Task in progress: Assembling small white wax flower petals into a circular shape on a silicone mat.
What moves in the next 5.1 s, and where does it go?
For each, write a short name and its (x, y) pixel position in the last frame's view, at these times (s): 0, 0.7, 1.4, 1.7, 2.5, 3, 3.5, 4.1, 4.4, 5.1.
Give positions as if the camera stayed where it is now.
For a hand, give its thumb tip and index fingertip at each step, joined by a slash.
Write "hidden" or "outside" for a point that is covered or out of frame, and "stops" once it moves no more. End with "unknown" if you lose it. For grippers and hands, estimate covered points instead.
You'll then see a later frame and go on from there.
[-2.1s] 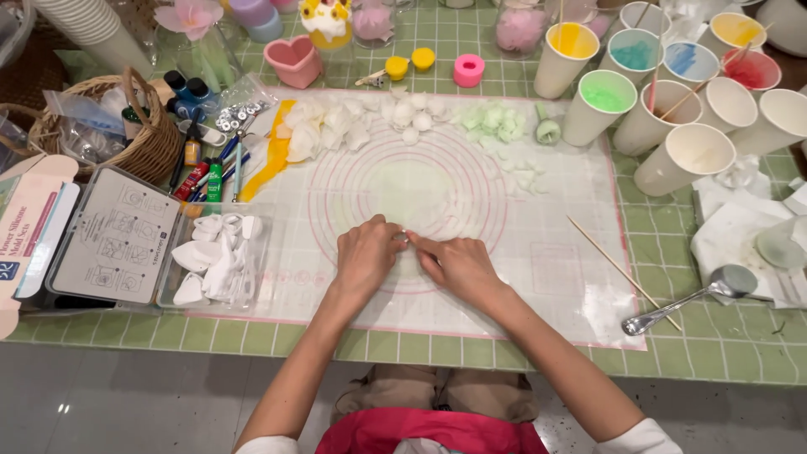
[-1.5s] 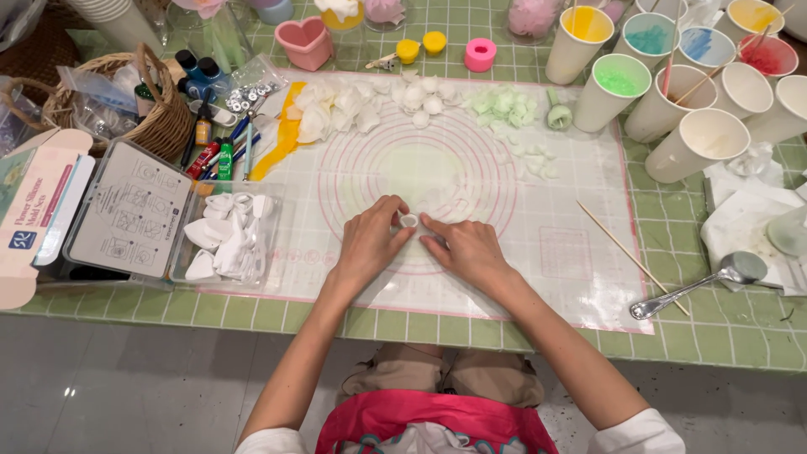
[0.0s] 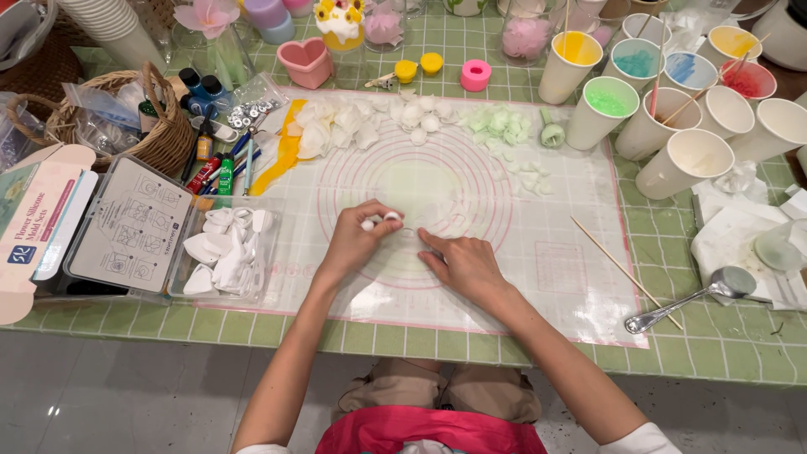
small white petal-shaped outline cutter: (392, 217) (459, 189) (464, 189) (468, 212) (488, 260) stops
white silicone petal mold, convex half: (368, 224) (430, 192) (431, 193) (438, 205) (429, 192) (438, 201) (437, 197) (437, 191) (436, 189) (466, 190)
white silicone petal mold, concave half: hidden hidden (509, 212) (502, 210) (486, 205) (469, 207) (465, 208) (466, 209) (469, 202) (481, 196)
thin pale wax petal: hidden (459, 192) (473, 200) (494, 186) (460, 193) (464, 202) (464, 204) (466, 204) (469, 201) hidden
left hand: (399, 224)/(401, 221) (460, 194)/(462, 190) (464, 191)/(459, 190) (465, 209)/(470, 207) (459, 187)/(457, 191) (461, 206)/(458, 205) (465, 202)/(454, 203) (460, 204)/(454, 200) (431, 176)/(448, 166) (469, 199)/(469, 183)
right hand: (425, 255)/(423, 232) (471, 198)/(464, 182) (481, 201)/(475, 203) (503, 187)/(494, 190) (492, 210)/(482, 183) (481, 201)/(465, 192) (477, 203)/(463, 197) (472, 208)/(457, 197) (479, 204)/(467, 189) (487, 197)/(478, 182)

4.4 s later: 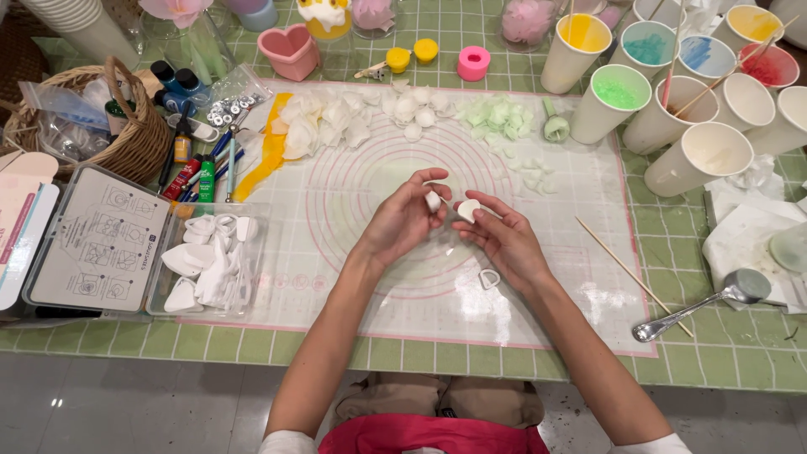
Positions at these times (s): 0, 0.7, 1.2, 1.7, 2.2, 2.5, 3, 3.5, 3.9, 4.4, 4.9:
white silicone petal mold, convex half: (432, 201) (465, 201) (472, 207) (469, 206) (481, 203) (481, 205) (481, 209) (480, 207) (480, 208) (477, 201) (443, 192)
white silicone petal mold, concave half: (468, 211) (481, 204) (478, 208) (474, 208) (482, 212) (481, 213) (482, 214) (481, 212) (481, 212) (483, 205) (486, 204)
thin pale wax petal: (468, 209) hidden hidden hidden hidden hidden hidden hidden hidden hidden (486, 203)
left hand: (426, 187)/(444, 175) (468, 211)/(468, 193) (472, 213)/(472, 198) (467, 214)/(469, 199) (483, 224)/(478, 176) (492, 218)/(490, 195) (489, 214)/(489, 200) (487, 213)/(487, 199) (485, 212)/(486, 199) (476, 197)/(476, 182) (439, 178)/(452, 171)
right hand: (479, 214)/(466, 195) (488, 206)/(478, 188) (482, 213)/(476, 190) (491, 203)/(470, 192) (487, 217)/(478, 192) (488, 215)/(479, 199) (489, 211)/(479, 202) (491, 207)/(478, 200) (492, 208)/(478, 200) (499, 205)/(486, 185) (501, 201)/(485, 189)

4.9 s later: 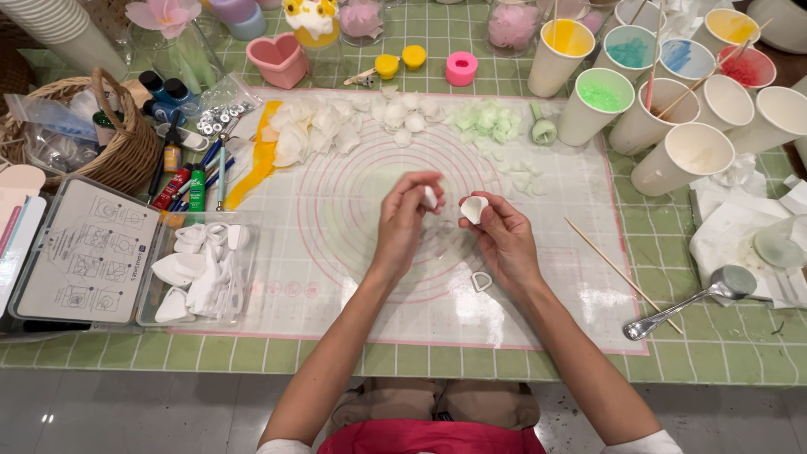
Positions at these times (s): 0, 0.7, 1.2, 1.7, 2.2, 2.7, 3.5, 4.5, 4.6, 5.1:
small white petal-shaped outline cutter: (480, 281) (480, 281) (480, 281) (480, 281) (480, 281) (480, 281) (480, 281) (396, 264) (393, 270) (399, 277)
white silicone petal mold, convex half: (430, 198) (429, 210) (416, 212) (421, 217) (422, 217) (420, 214) hidden hidden hidden hidden
white silicone petal mold, concave half: (473, 209) (469, 212) (491, 231) (490, 236) (490, 237) (488, 231) (503, 222) (534, 214) (492, 236) hidden
thin pale wax petal: (473, 208) (464, 210) (448, 199) (457, 206) (459, 207) (461, 210) (467, 208) hidden hidden hidden
left hand: (426, 185)/(438, 178) (458, 209)/(453, 207) (447, 203)/(440, 206) (453, 208)/(445, 211) (454, 209)/(448, 211) (456, 209)/(449, 209) (433, 196)/(434, 182) (404, 274)/(396, 253) (399, 282)/(392, 259) (406, 286)/(397, 266)
right hand: (488, 206)/(472, 194) (473, 209)/(463, 201) (462, 220)/(469, 201) (462, 218)/(465, 209) (464, 215)/(467, 212) (463, 219)/(467, 212) (475, 212)/(470, 214) (518, 199)/(511, 190) (473, 227)/(463, 215) (417, 286)/(407, 264)

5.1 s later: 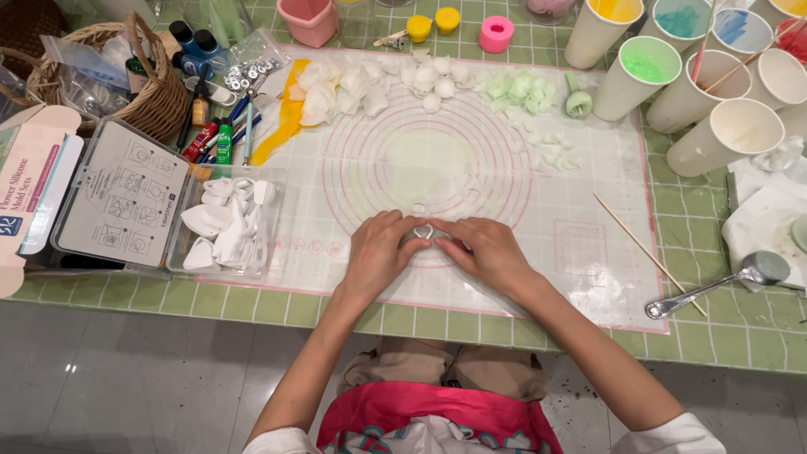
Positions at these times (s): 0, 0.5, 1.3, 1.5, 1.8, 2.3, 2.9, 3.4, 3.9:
small white petal-shaped outline cutter: (424, 232) (424, 226) (429, 219) (432, 218) (433, 219) (427, 223) (425, 229) (423, 233) (423, 239)
left hand: (428, 243)/(421, 222) (426, 238)/(419, 223) (422, 224)/(419, 227) (423, 225)/(421, 224) (425, 229)/(422, 227) (431, 237)/(425, 218) (429, 240)/(425, 218) (423, 243)/(423, 227) (423, 247)/(421, 237)
right hand: (440, 244)/(431, 221) (434, 236)/(431, 224) (429, 235)/(438, 235) (429, 232)/(439, 231) (432, 233)/(439, 226) (434, 249)/(433, 206) (433, 254)/(430, 217) stops

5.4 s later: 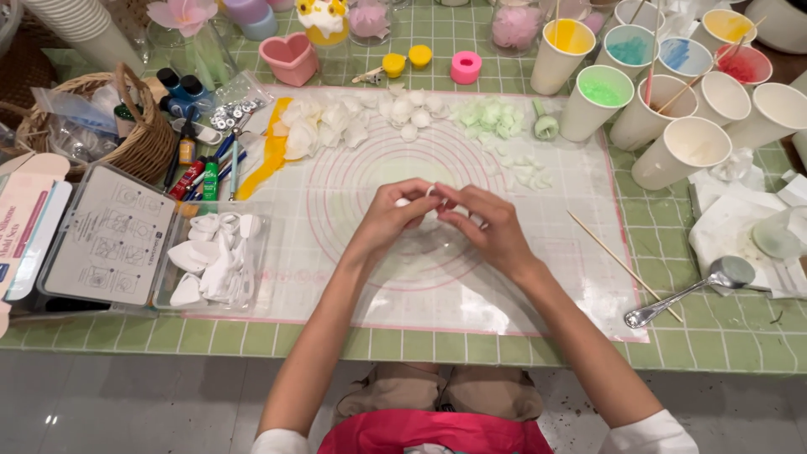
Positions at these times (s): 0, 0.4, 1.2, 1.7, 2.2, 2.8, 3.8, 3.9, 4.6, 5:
small white petal-shaped outline cutter: (432, 192) (460, 171) (460, 183) (461, 190) (477, 254) (482, 258) stops
white silicone petal mold, convex half: (402, 202) (427, 177) (427, 185) (430, 191) (431, 190) (432, 190) (438, 192) (439, 192) (434, 190) (432, 190)
white silicone petal mold, concave half: (479, 221) (501, 198) (495, 211) (505, 204) (515, 200) (510, 202) (468, 199) (467, 199) (466, 192) (466, 190)
thin pale wax petal: hidden (460, 172) (461, 185) (468, 192) (499, 176) (464, 178) (465, 194) stops
left hand: (435, 201)/(441, 200) (458, 176)/(469, 171) (460, 184)/(464, 182) (461, 191)/(456, 187) (473, 249)/(484, 247) (458, 177)/(460, 178) (466, 188)/(462, 189) (465, 186)/(460, 189) (462, 186)/(456, 188) (432, 172)/(433, 164)
right hand: (444, 220)/(441, 182) (468, 185)/(464, 158) (463, 201)/(463, 175) (475, 192)/(469, 189) (507, 175)/(501, 179) (485, 193)/(480, 189) (483, 188)/(464, 184) (483, 187)/(461, 184) (472, 196)/(459, 183) (475, 192)/(462, 179)

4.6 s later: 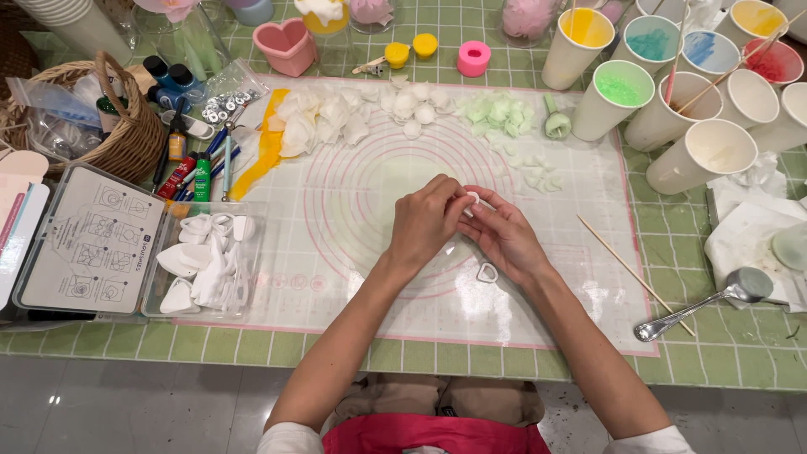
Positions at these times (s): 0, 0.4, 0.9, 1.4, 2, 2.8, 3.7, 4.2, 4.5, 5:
white silicone petal mold, convex half: (437, 199) (435, 197) (452, 186) (469, 200) (474, 196) (486, 201) (484, 198) (484, 192) (480, 185) (439, 169)
white silicone petal mold, concave half: (472, 201) (471, 198) (481, 193) (475, 202) (480, 201) (487, 207) (485, 202) (483, 196) stops
thin pale wax petal: (472, 198) (471, 197) (481, 192) hidden hidden hidden hidden hidden hidden (487, 191)
left hand: (468, 197)/(461, 198) (435, 179)/(436, 169) (451, 191)/(451, 177) (467, 207)/(468, 193) (472, 203)/(474, 191) (484, 208)/(490, 193) (478, 202)/(481, 190) (483, 198)/(484, 186) (485, 194)/(474, 162) (434, 166)/(438, 150)
right hand: (478, 205)/(463, 190) (481, 202)/(467, 186) (494, 192)/(479, 178) (490, 193)/(470, 186) (486, 198)/(475, 185) (487, 206)/(481, 190) (488, 198)/(476, 193) (491, 195)/(478, 180) (505, 194)/(489, 165) (500, 195)/(487, 178)

